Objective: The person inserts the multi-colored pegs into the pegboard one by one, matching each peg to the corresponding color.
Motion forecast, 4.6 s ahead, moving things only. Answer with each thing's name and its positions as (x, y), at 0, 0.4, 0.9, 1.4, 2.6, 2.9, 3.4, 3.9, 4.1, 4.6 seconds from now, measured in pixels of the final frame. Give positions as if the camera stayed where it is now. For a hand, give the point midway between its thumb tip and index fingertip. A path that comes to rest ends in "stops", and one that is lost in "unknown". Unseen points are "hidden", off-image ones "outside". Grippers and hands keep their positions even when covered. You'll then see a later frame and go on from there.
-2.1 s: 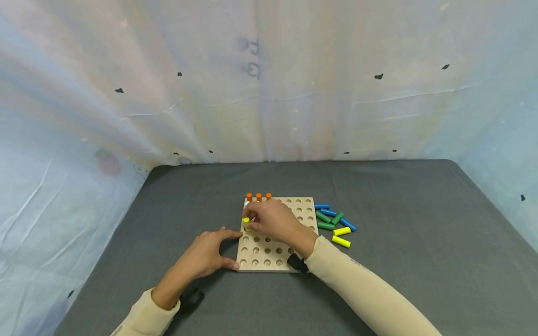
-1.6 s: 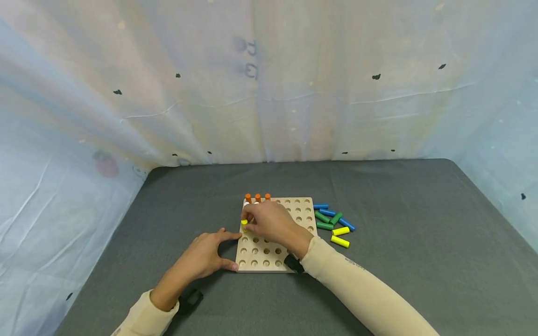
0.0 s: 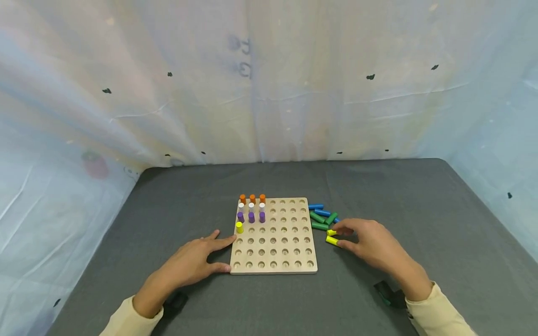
yellow peg: (334, 241) (334, 242) (333, 247) (333, 240) (299, 217) (287, 216) (270, 217) (260, 218) (256, 220) (250, 225)
right hand: (332, 240) (327, 244) (327, 249) (324, 244) (294, 219) (283, 217) (265, 219) (254, 221) (250, 222) (244, 228)

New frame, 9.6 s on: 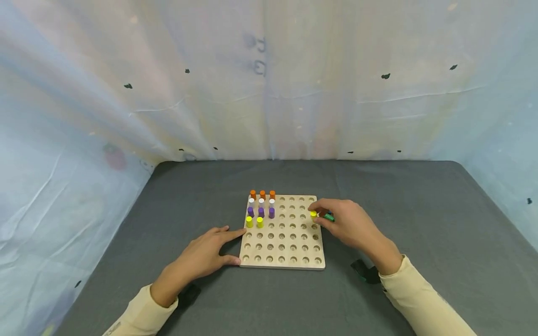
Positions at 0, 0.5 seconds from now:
yellow peg: (314, 217) (280, 219)
right hand: (309, 219) (275, 218)

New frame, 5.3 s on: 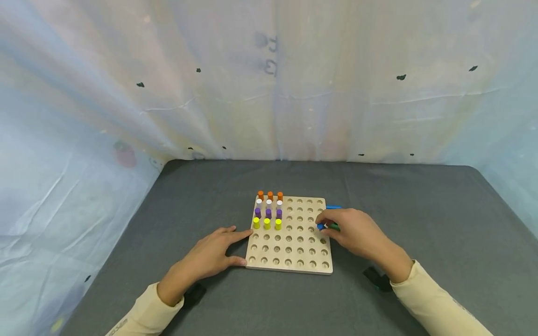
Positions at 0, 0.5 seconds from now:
blue peg: (321, 227) (288, 229)
right hand: (316, 231) (282, 235)

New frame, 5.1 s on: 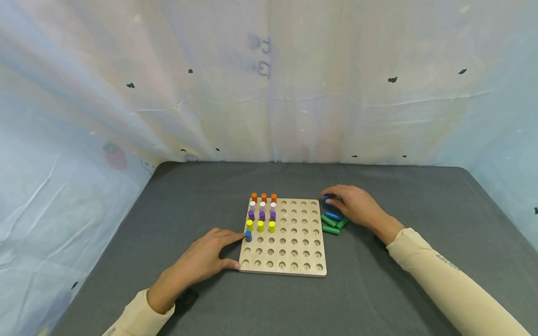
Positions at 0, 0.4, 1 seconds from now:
blue peg: (326, 200) (320, 195) (286, 219)
right hand: (322, 199) (317, 194) (281, 220)

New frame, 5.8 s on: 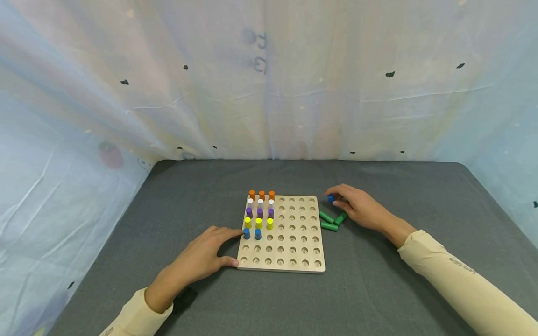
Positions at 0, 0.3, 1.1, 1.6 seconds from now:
blue peg: (331, 200) (331, 201) (296, 216) (273, 232)
right hand: (327, 200) (327, 202) (292, 216) (269, 231)

